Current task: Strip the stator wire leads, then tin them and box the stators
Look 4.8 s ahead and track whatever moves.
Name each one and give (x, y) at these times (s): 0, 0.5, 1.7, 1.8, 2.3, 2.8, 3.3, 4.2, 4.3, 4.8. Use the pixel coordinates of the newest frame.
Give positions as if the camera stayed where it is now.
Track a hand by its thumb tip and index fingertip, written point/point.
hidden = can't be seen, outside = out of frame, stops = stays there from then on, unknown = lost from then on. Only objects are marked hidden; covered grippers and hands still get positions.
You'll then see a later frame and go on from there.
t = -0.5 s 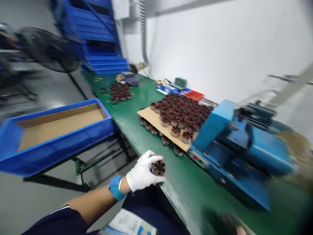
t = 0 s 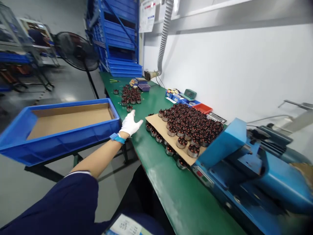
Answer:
copper-wound stator: (181, 142) (170, 138) (238, 199) (240, 196) (251, 193) (232, 216) (228, 207) (234, 192) (228, 199) (232, 221)
left hand: (144, 122)/(136, 112) (174, 147)/(174, 141) outside/(258, 196) (255, 225)/(260, 193) (262, 219)/(270, 196) outside/(257, 216) outside/(253, 202) (246, 214)/(252, 192) (245, 225)/(251, 198) outside/(260, 224)

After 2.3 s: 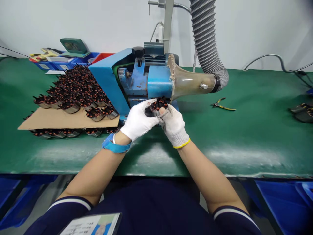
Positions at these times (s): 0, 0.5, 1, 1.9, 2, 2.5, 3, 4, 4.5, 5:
copper-wound stator: (160, 106) (158, 131) (155, 128) (155, 115) (154, 123) (158, 134) (162, 133) (156, 129) (156, 113) (154, 128)
left hand: (161, 119)/(160, 100) (164, 143)/(157, 120) (162, 135)/(153, 114) (157, 124)/(151, 107) (159, 130)/(152, 113) (164, 147)/(163, 122) (168, 144)/(163, 127) (160, 132)/(154, 118) (159, 116)/(153, 104) (162, 135)/(153, 117)
right hand: (160, 106)/(157, 105) (170, 132)/(165, 129) (164, 119)/(161, 117) (159, 103)/(156, 103) (160, 109)/(156, 108) (165, 147)/(167, 128) (178, 130)/(179, 119) (162, 114)/(158, 114) (161, 100)/(159, 101) (160, 136)/(161, 124)

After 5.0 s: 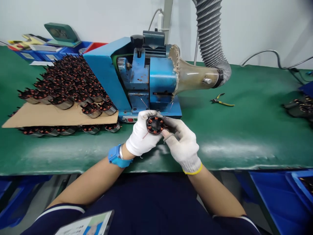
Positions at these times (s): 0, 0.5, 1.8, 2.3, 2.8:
copper-wound stator: (155, 125) (157, 126) (155, 112) (154, 107) (157, 108)
left hand: (164, 132)/(155, 114) (169, 136)/(160, 118) (158, 117)/(152, 104) (157, 111)/(151, 99) (160, 111)/(154, 101)
right hand: (164, 133)/(164, 121) (180, 132)/(178, 120) (159, 101)/(157, 99) (161, 96)/(157, 96) (160, 96)/(160, 96)

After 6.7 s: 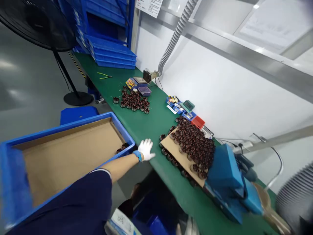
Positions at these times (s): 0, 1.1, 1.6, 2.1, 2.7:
blue crate lined with cardboard: (66, 163) (65, 152) (82, 158) (78, 154) (78, 154)

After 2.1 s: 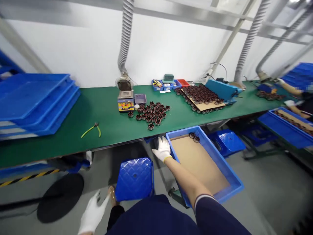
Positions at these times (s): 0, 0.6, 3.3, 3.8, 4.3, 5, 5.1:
copper-wound stator: (151, 126) (151, 126) (123, 128) (124, 129) (129, 128) (126, 130) (127, 130)
right hand: (155, 149)/(162, 137) (160, 134)/(164, 127) (128, 117)/(128, 117) (123, 116)/(124, 118) (137, 114)/(136, 112) (134, 117)/(136, 116) (137, 117)/(139, 116)

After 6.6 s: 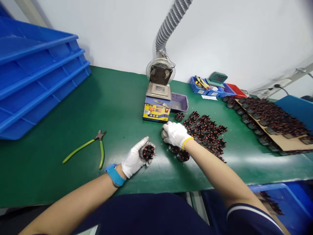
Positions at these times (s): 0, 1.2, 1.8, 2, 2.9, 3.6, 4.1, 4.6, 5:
copper-wound stator: (148, 152) (134, 149) (128, 150) (130, 150) (136, 146) stops
round white flux tin: (165, 134) (154, 124) (125, 124) stops
round white tin lid: (165, 132) (154, 137) stops
flat metal scraper: (160, 102) (160, 102) (161, 102) (161, 102) (168, 86) (164, 88) (164, 85) (169, 88) (165, 87)
left hand: (147, 138)/(154, 147) (128, 134)/(135, 142) (126, 135)/(134, 142) (128, 134)/(135, 142) (135, 131)/(141, 139) stops
right hand: (165, 140)/(165, 131) (149, 130)/(149, 115) (146, 114)/(148, 103) (164, 109)/(162, 105) (172, 88)/(170, 87) (168, 90)/(167, 88) (167, 87)/(165, 86) (174, 89)/(172, 88) (170, 89)/(168, 87)

